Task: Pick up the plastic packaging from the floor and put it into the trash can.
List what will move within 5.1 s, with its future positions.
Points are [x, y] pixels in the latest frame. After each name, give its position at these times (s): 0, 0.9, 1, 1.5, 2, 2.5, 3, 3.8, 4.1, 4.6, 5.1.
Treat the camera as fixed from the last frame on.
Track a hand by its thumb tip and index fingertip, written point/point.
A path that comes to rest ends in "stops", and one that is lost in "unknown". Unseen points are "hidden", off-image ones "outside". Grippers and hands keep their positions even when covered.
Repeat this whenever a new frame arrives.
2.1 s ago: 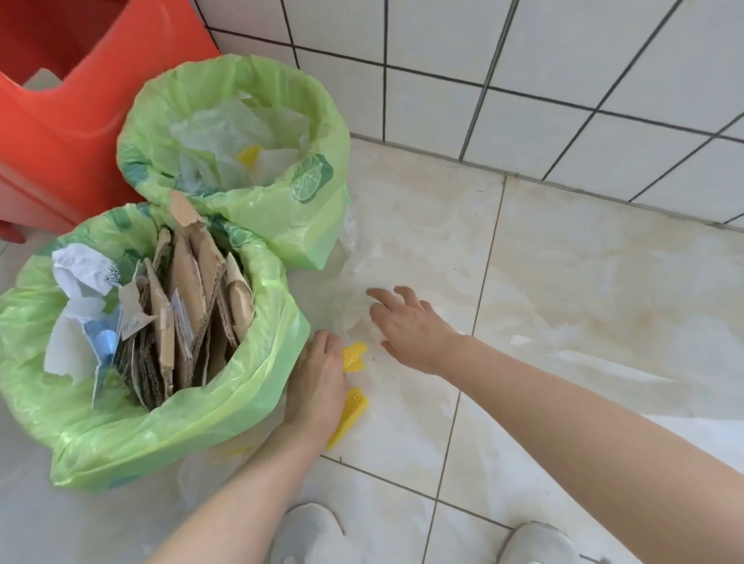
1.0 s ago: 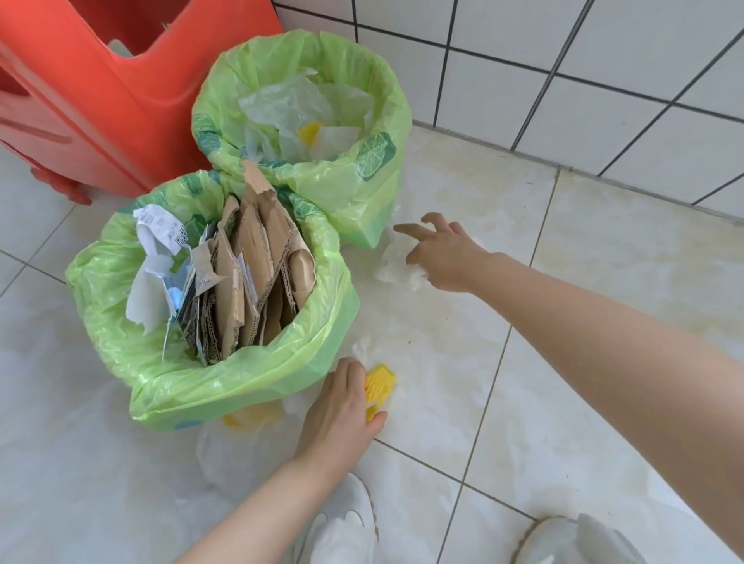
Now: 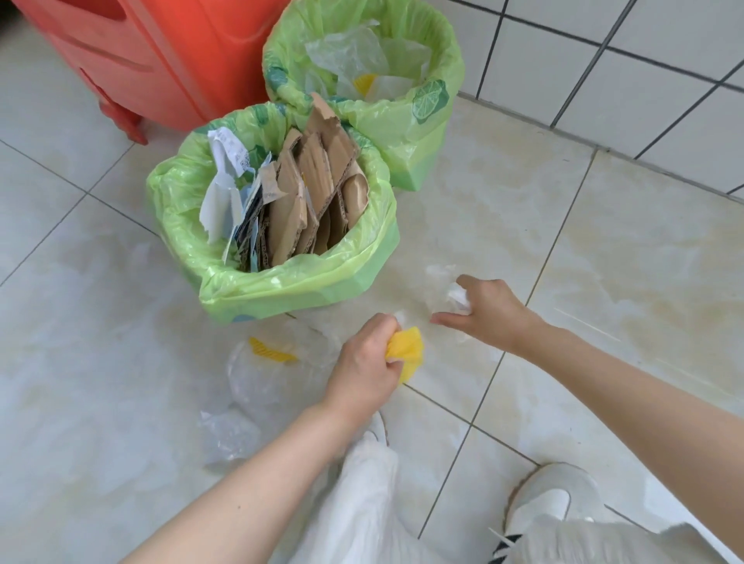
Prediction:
yellow foam net wrapper: [405, 349] [201, 418] [200, 415] [213, 427] [157, 418] [272, 395] [256, 403] [248, 342] [256, 336] [352, 351] [423, 181]
crumpled clear plastic wrap: [449, 293] [299, 340] [299, 344] [362, 327] [354, 330] [320, 376] [363, 355] [381, 356] [377, 357] [412, 321] [594, 125]
clear plastic bag: [279, 372] [279, 372] [279, 372] [279, 372] [279, 372] [293, 354] [351, 346] [369, 349] [365, 351] hidden hidden
small clear plastic wrapper: [230, 434] [230, 434] [230, 434] [234, 473] [177, 419] [266, 459] [259, 461] [262, 398] [272, 387] [356, 418] [437, 315]
small yellow foam net piece: [272, 350] [272, 350] [272, 350] [272, 350] [272, 350] [272, 350] [272, 350] [242, 325] [233, 333] hidden hidden
left hand: [384, 354]/[390, 344] [201, 420]/[191, 423] [215, 416]/[192, 412] [219, 449]/[205, 423] [159, 435]/[153, 421] [270, 416]/[269, 364] [255, 423]/[247, 396] [262, 367]/[202, 314] [267, 356]/[248, 321] [360, 375]/[354, 358] [448, 230]/[444, 194]
right hand: [432, 316]/[461, 302] [318, 369]/[296, 317] [328, 360]/[297, 315] [364, 351]/[379, 341] [369, 340]/[375, 336] [319, 408]/[316, 344] [396, 400]/[390, 368] [408, 374]/[405, 355] [404, 375]/[403, 358] [417, 355]/[414, 347] [559, 189]/[574, 200]

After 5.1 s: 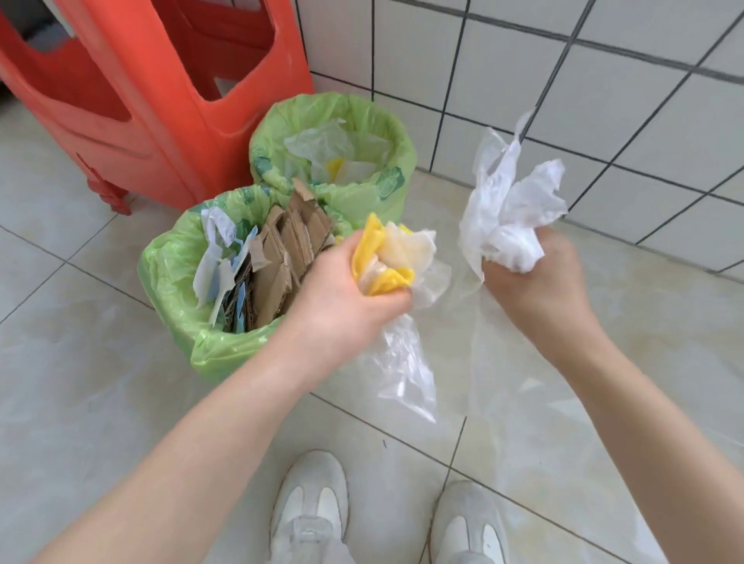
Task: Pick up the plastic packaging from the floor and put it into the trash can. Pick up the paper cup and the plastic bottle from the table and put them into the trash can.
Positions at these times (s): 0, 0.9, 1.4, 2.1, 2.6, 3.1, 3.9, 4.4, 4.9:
yellow foam net wrapper: [386, 256] [272, 46] [297, 122] [319, 167] [321, 190] stops
crumpled clear plastic wrap: [509, 209] outside [325, 135] [344, 182] [344, 164] stops
small clear plastic wrapper: [405, 363] [310, 79] hidden hidden hidden hidden hidden hidden hidden
left hand: [409, 292]/[403, 264] [301, 54]/[281, 46] [320, 152]/[309, 99] [331, 211]/[326, 178] [305, 161]/[325, 108] unknown
right hand: [491, 255]/[501, 265] [374, 9]/outside [355, 154]/[337, 135] [373, 166]/[363, 166] [372, 109]/[369, 118] unknown

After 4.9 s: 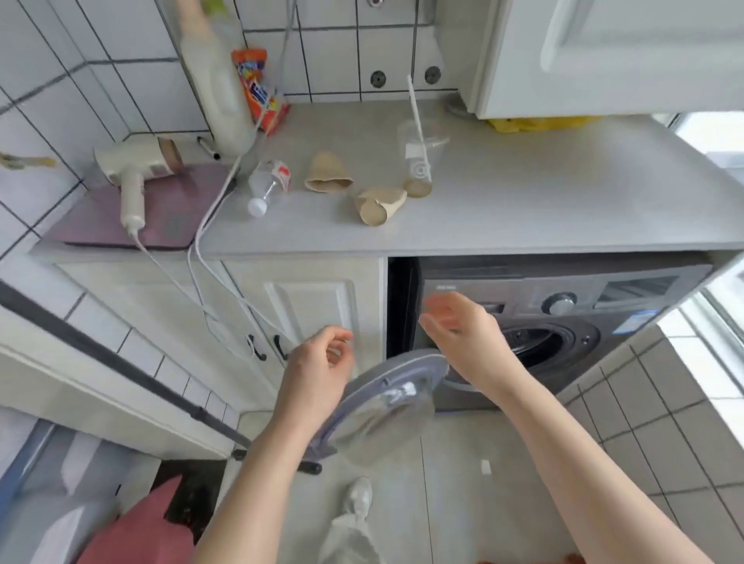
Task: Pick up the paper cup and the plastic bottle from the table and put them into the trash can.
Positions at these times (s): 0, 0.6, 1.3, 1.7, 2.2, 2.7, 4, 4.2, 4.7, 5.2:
crushed brown paper cup: [328, 173] [330, 162] [336, 192] [355, 194] [517, 423] outside outside outside outside outside
crushed brown paper cup: [380, 206] [374, 202] [372, 203] [413, 228] [574, 535] outside outside outside outside outside
left hand: [348, 345]/[353, 339] [322, 172]/[323, 159] [346, 186]/[322, 168] [358, 190]/[349, 167] [527, 414]/[529, 398] outside outside outside outside outside
right hand: [425, 315]/[422, 301] [376, 186]/[409, 193] [367, 208]/[379, 208] [408, 230]/[414, 231] [571, 544]/[576, 544] outside outside outside outside outside

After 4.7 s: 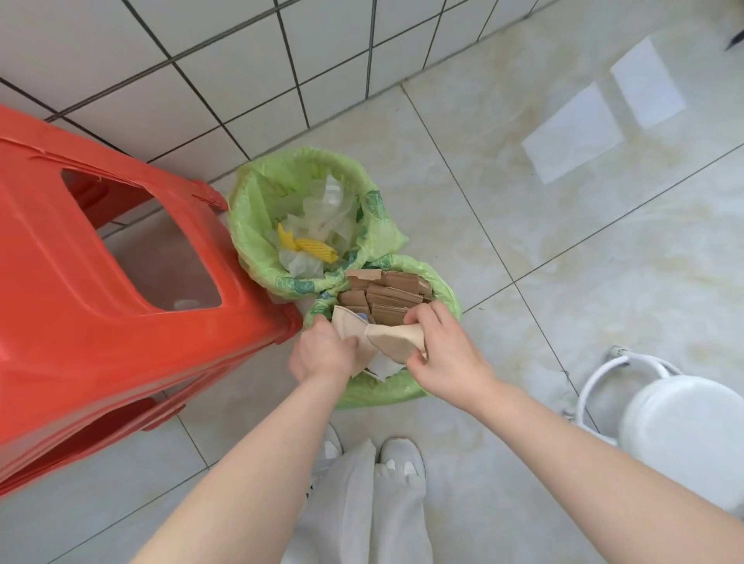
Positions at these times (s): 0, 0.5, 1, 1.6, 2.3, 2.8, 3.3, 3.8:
left hand: [354, 333]/[326, 331] [351, 336]/[322, 319] [291, 431]/[291, 401] unknown
right hand: [418, 350]/[409, 325] [423, 352]/[404, 311] [444, 423]/[425, 349] unknown

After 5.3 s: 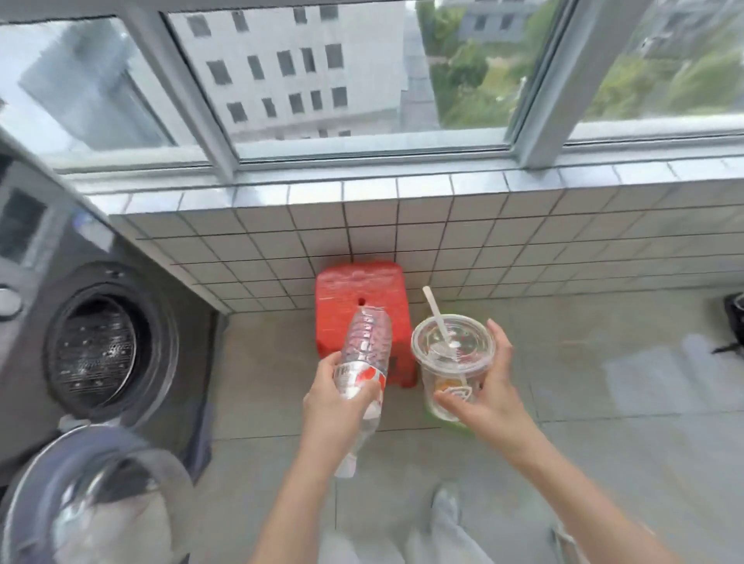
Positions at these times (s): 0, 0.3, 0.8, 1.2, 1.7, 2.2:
clear plastic bottle with red label: [362, 374] [458, 354] [459, 340] [443, 340] stops
clear plastic cup with straw: [452, 365] [542, 341] [514, 320] [471, 321] [456, 330] [457, 338]
left hand: [379, 379]/[348, 349] [481, 352]/[448, 333] [464, 323]/[453, 325] [449, 329]/[445, 332] [447, 325]/[435, 326] [446, 336]/[438, 334]
right hand: [433, 400]/[475, 320] [523, 369]/[560, 316] [499, 330]/[531, 309] [463, 329]/[485, 309] [453, 337]/[467, 322] [466, 347]/[468, 336]

